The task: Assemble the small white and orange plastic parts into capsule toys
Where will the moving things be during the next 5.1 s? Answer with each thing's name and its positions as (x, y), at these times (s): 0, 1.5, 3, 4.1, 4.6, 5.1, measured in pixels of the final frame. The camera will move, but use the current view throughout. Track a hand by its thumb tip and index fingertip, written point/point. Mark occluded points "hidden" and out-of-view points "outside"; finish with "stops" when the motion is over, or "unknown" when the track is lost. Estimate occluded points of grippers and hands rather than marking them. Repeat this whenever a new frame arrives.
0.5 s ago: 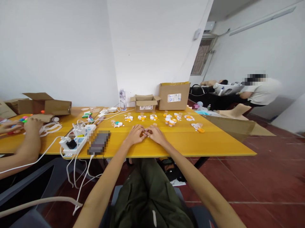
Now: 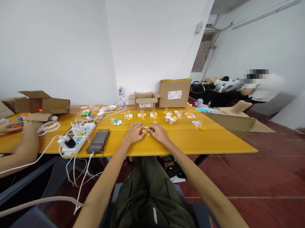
orange round plastic base: (144, 131) (144, 131) (144, 131) (144, 131) (143, 131) (136, 125)
left hand: (145, 133)/(145, 131) (139, 129)/(141, 132) (137, 128)/(139, 128) (137, 129)/(140, 129) (145, 133)/(146, 130) (139, 125)/(139, 126)
right hand: (148, 130)/(147, 131) (149, 133)/(147, 134) (145, 126)/(143, 128) (143, 125)/(140, 125) (150, 131)/(148, 130) (149, 131)/(148, 132)

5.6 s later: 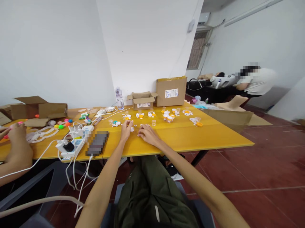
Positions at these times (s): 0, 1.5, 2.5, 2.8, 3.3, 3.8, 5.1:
orange round plastic base: (132, 129) hidden (139, 128) (141, 131) stops
left hand: (132, 121)/(131, 125) (137, 123)/(135, 127) (140, 129)/(140, 128) (141, 132)/(141, 132) stops
right hand: (138, 135)/(137, 136) (138, 130)/(138, 132) (149, 128)/(146, 128) (148, 128)/(146, 128) (146, 128)/(144, 129) (146, 129)/(144, 130) (147, 133)/(146, 135)

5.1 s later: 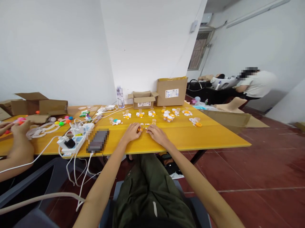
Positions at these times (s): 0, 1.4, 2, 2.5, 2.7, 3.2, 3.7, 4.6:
right hand: (147, 131)/(145, 134) (143, 128)/(140, 130) stops

